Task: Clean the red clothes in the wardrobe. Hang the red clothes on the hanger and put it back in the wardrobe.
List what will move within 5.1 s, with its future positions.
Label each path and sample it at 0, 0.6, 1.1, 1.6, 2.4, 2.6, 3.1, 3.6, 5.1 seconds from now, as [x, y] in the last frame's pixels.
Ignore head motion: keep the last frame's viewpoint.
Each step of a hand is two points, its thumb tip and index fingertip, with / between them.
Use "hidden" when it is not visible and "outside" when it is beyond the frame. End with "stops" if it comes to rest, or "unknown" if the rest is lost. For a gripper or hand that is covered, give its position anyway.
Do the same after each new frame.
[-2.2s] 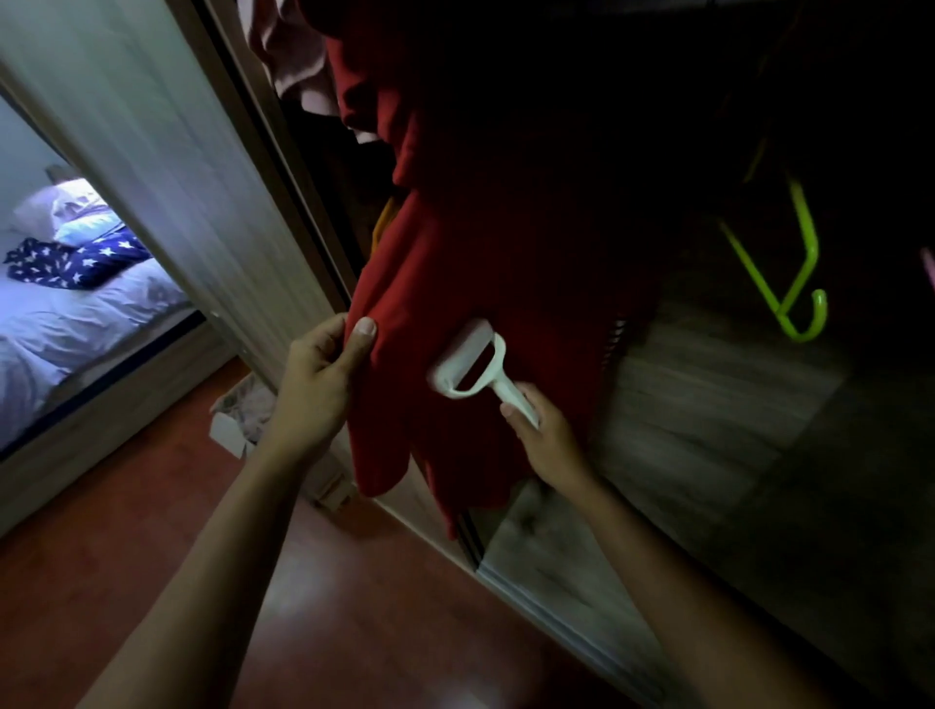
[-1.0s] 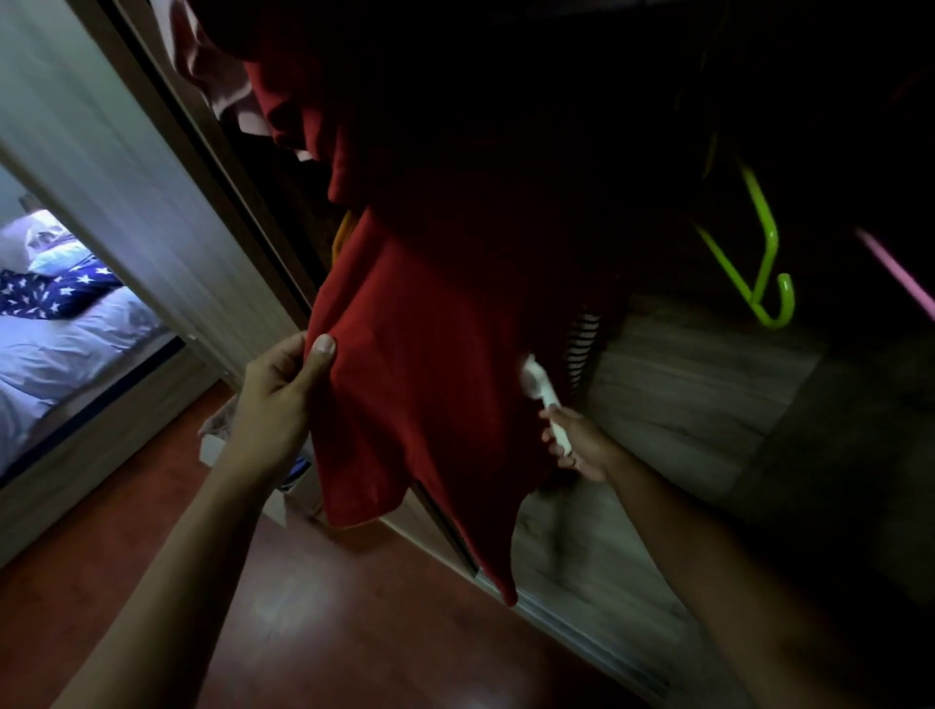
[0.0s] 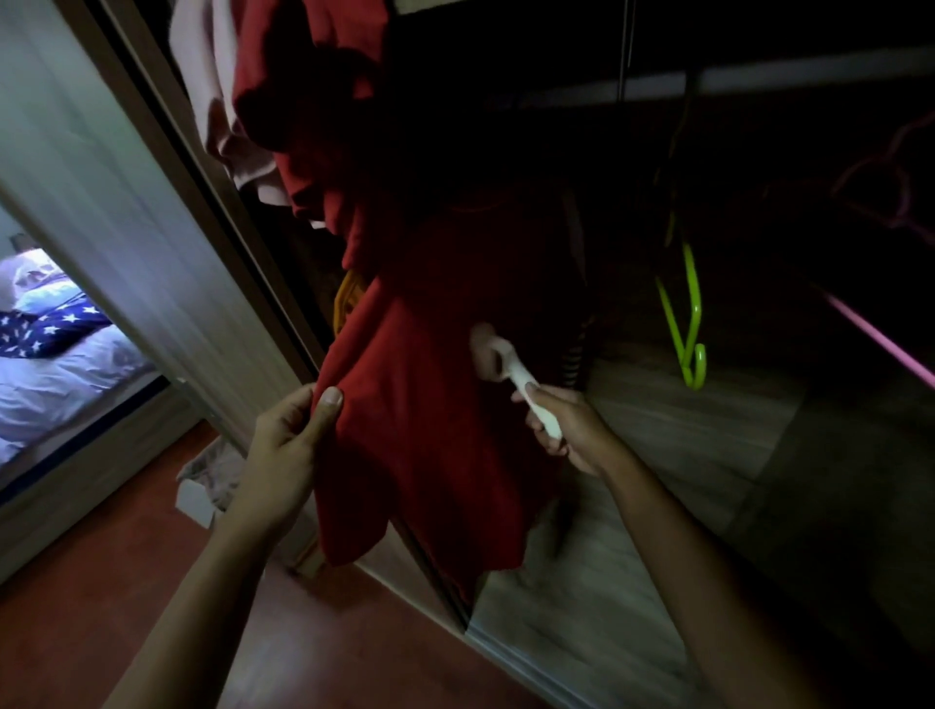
white lint roller: [505, 365] [544, 290] [550, 278] [465, 506] [469, 442] [462, 513] [515, 513] outside hidden
plain red T-shirt: [446, 387] [443, 396] [446, 406] [451, 416] [476, 397] [475, 399] [462, 412] [470, 524] [470, 524]
left hand: [334, 388]/[357, 401] [343, 400]/[370, 406] [361, 408]/[385, 413] [392, 417]/[414, 427] [404, 415]/[424, 422] [414, 418]/[430, 428] [451, 441]/[459, 458] outside unknown
right hand: [529, 385]/[515, 400] [562, 311]/[549, 321] [555, 300]/[534, 311] [485, 530]/[487, 522] [483, 482]/[484, 479] [483, 540]/[485, 528] [529, 543]/[528, 549] outside unknown

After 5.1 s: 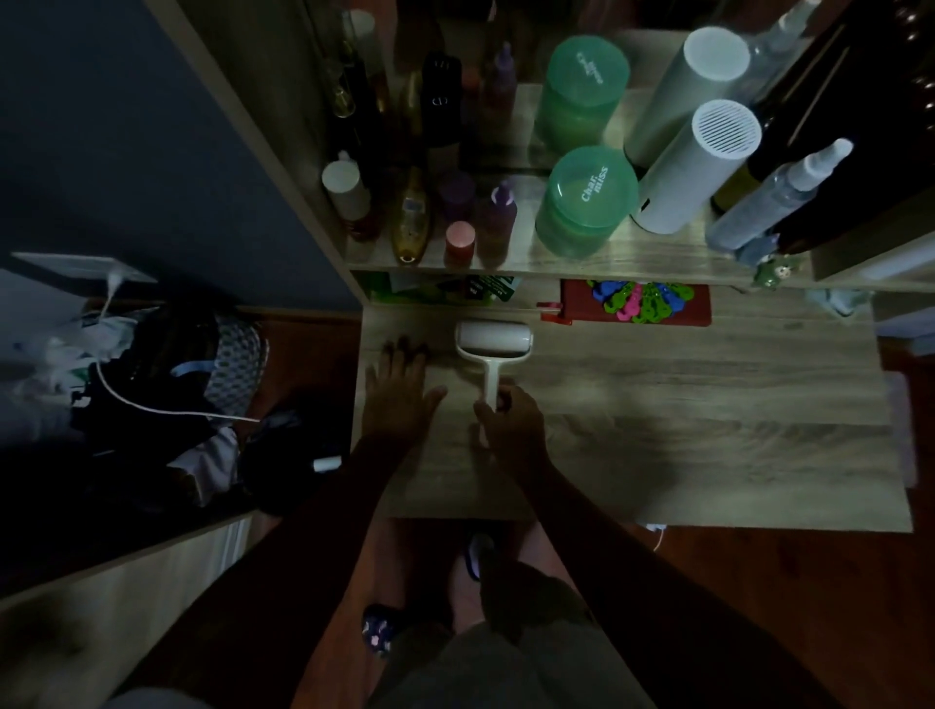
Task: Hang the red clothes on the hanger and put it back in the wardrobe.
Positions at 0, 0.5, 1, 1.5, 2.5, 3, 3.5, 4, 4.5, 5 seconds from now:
white lint roller: [494, 357] [495, 355] [466, 389] hidden hidden hidden hidden hidden hidden hidden
left hand: [442, 390]/[422, 350] [445, 389]/[421, 345] [252, 423]/[199, 378] unknown
right hand: [475, 404]/[488, 397] [484, 405]/[494, 395] [331, 409]/[338, 383] unknown

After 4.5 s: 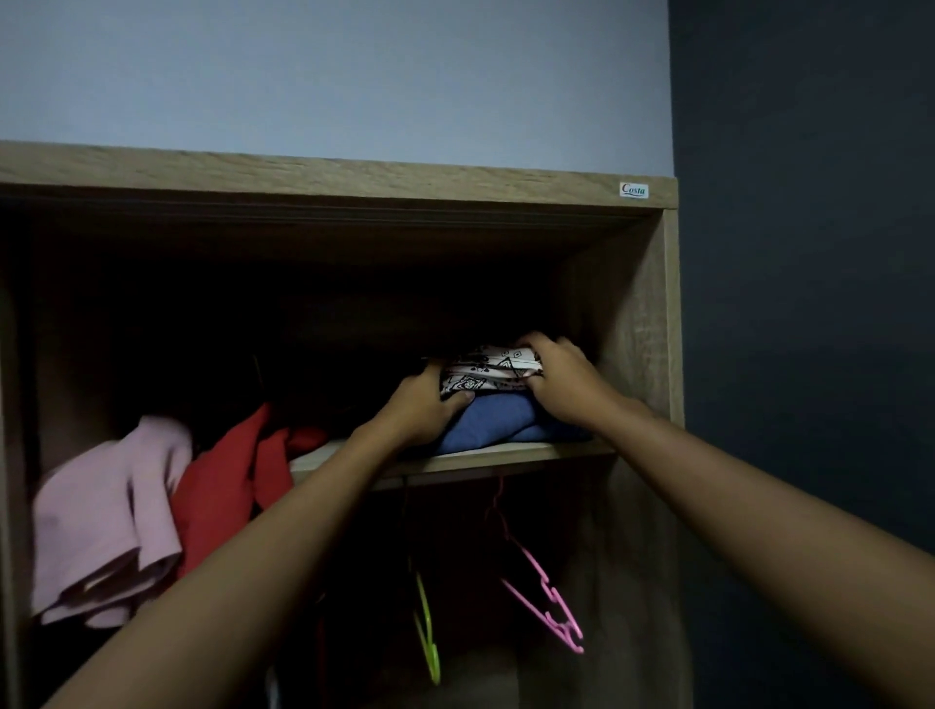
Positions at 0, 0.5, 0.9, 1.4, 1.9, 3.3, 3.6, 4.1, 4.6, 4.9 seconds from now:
red polo shirt with white trim: [234, 482] [234, 482] [234, 482] [233, 533] [252, 527] [231, 612] [232, 648] outside outside outside
left hand: [467, 394]/[448, 365] [465, 380]/[429, 363] [461, 396]/[451, 360] [297, 433]/[248, 425] [305, 437]/[296, 448] [271, 491]/[280, 464] [270, 561]/[294, 505] [190, 462]/[185, 467] [245, 505]/[218, 442] [283, 559]/[287, 531]
right hand: [532, 376]/[517, 349] [512, 375]/[501, 350] [501, 367]/[501, 353] [367, 372]/[380, 363] [331, 373]/[359, 377] [340, 418]/[365, 433] [296, 477]/[321, 458] [344, 520]/[336, 493] [364, 506]/[355, 482] [352, 513]/[351, 488]

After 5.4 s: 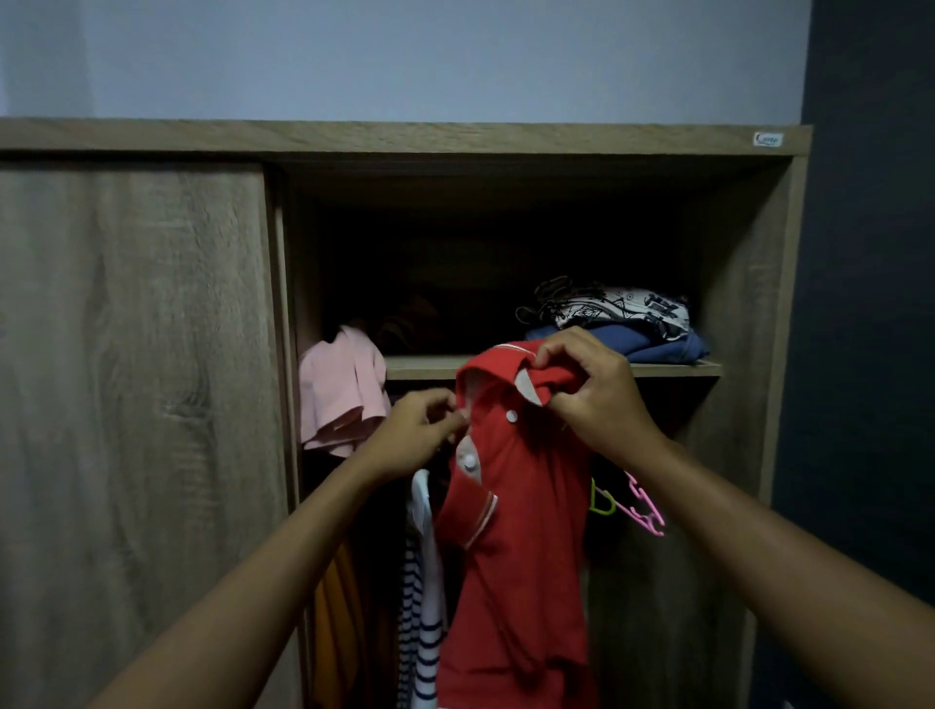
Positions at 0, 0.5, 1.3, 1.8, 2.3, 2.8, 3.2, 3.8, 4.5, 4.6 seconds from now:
red polo shirt with white trim: [519, 534] [454, 584] [521, 617] [497, 637] [466, 602] [494, 589] [481, 629] [545, 698] outside outside
green plastic hanger: [600, 498] [600, 498] [600, 498] [600, 498] [600, 498] [566, 444] [595, 465] [779, 647] hidden hidden
left hand: [469, 413]/[464, 426] [485, 393]/[483, 389] [422, 494]/[423, 485] [466, 444]/[482, 468] [476, 445]/[472, 459] [469, 451]/[463, 467] [485, 457]/[476, 476] [558, 474]/[534, 492] [720, 522]/[723, 526] [739, 503]/[726, 513]
right hand: [530, 387]/[539, 368] [489, 445]/[501, 411] [551, 435]/[543, 457] [539, 499]/[547, 523] [565, 464]/[577, 453] [547, 462]/[559, 467] [572, 474]/[578, 488] [689, 631]/[698, 605] outside/[880, 580] outside/[887, 590]

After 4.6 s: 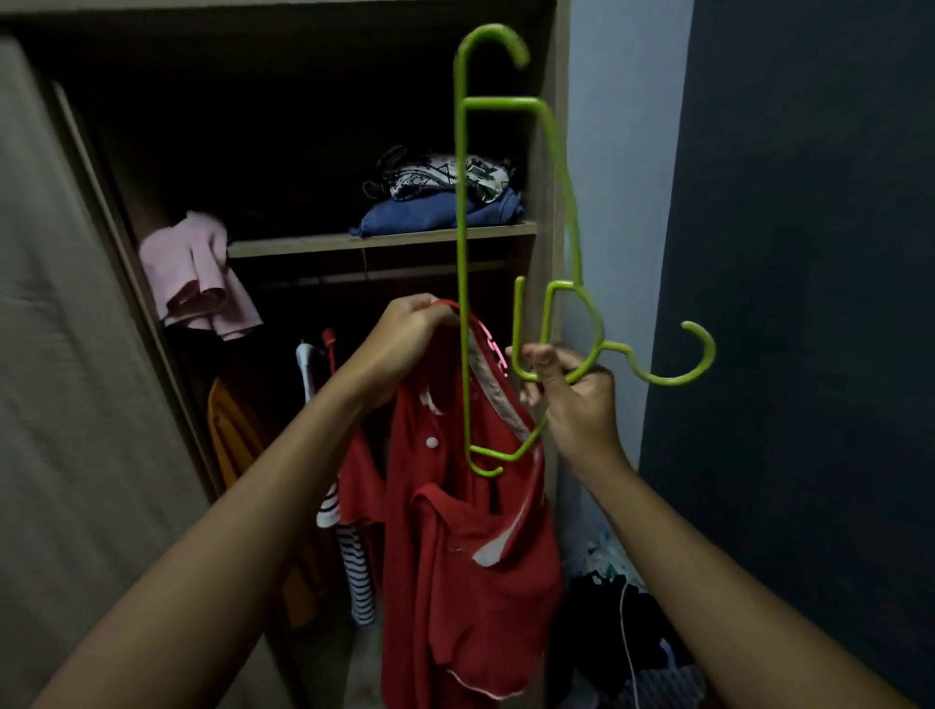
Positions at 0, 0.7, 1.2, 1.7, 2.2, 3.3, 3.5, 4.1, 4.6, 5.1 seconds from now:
plain red T-shirt: [358, 475] [358, 475] [358, 475] [358, 475] [358, 475] [358, 475] [358, 475] [358, 475] [358, 475] [331, 426]
red polo shirt with white trim: [465, 541] [479, 525] [488, 517] [478, 525] [458, 527] [456, 506] [457, 509] [541, 521] [443, 446] [395, 408]
green plastic hanger: [533, 300] [498, 396] [486, 395] [459, 389] [475, 411] [436, 348] [439, 356] [441, 409] [375, 321] [345, 284]
left hand: [458, 319]/[461, 331] [324, 345]/[330, 346] [371, 333]/[399, 356] [382, 306]/[391, 345] [421, 344]/[401, 380] [383, 349]/[367, 362] [390, 351]/[379, 366] [361, 385]/[357, 389] [346, 352]/[335, 352] [344, 366]/[326, 361]
right hand: [539, 342]/[512, 358] [523, 410]/[547, 405] [513, 375]/[517, 369] [488, 281]/[487, 298] [463, 317]/[464, 327] [551, 345]/[547, 357] [530, 349]/[533, 363] [512, 380]/[550, 384] [435, 349]/[434, 363] [401, 318]/[404, 333]

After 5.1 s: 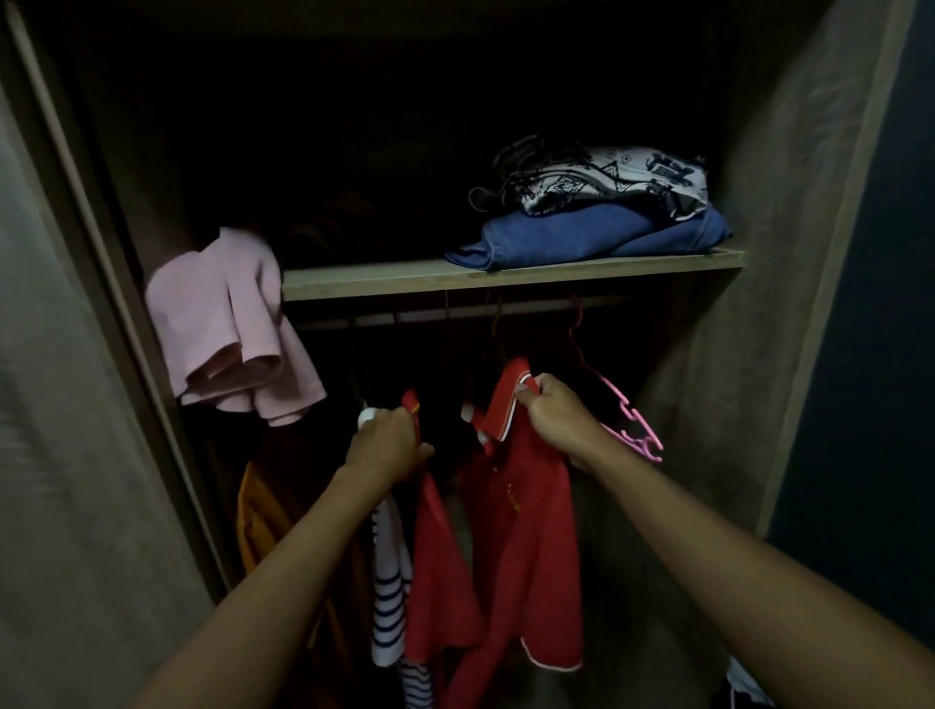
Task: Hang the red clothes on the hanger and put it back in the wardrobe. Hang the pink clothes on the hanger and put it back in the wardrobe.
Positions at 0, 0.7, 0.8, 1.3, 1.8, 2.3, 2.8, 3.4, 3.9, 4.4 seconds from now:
plain red T-shirt: [438, 570] [418, 642] stops
red polo shirt with white trim: [523, 526] [495, 518] stops
light pink shirt: [229, 325] [229, 325] [229, 325] [267, 375] [333, 436] [405, 377] [449, 506] [437, 557] [517, 686] [647, 703]
left hand: [429, 445]/[401, 435] [404, 263]/[394, 277] [353, 213]/[342, 221] [281, 259]/[278, 270] [343, 343]/[371, 326] [178, 219]/[229, 259] [336, 369]/[332, 370] [461, 538]/[396, 417] [529, 530]/[385, 345] [523, 483]/[498, 542]
right hand: [517, 382]/[517, 401] [449, 332]/[454, 338] [414, 296]/[420, 302] [337, 198]/[352, 204] [290, 266]/[333, 247] [372, 327]/[347, 242] [443, 653]/[367, 622] [580, 405]/[573, 383] [571, 434]/[545, 462] [637, 502]/[596, 495]

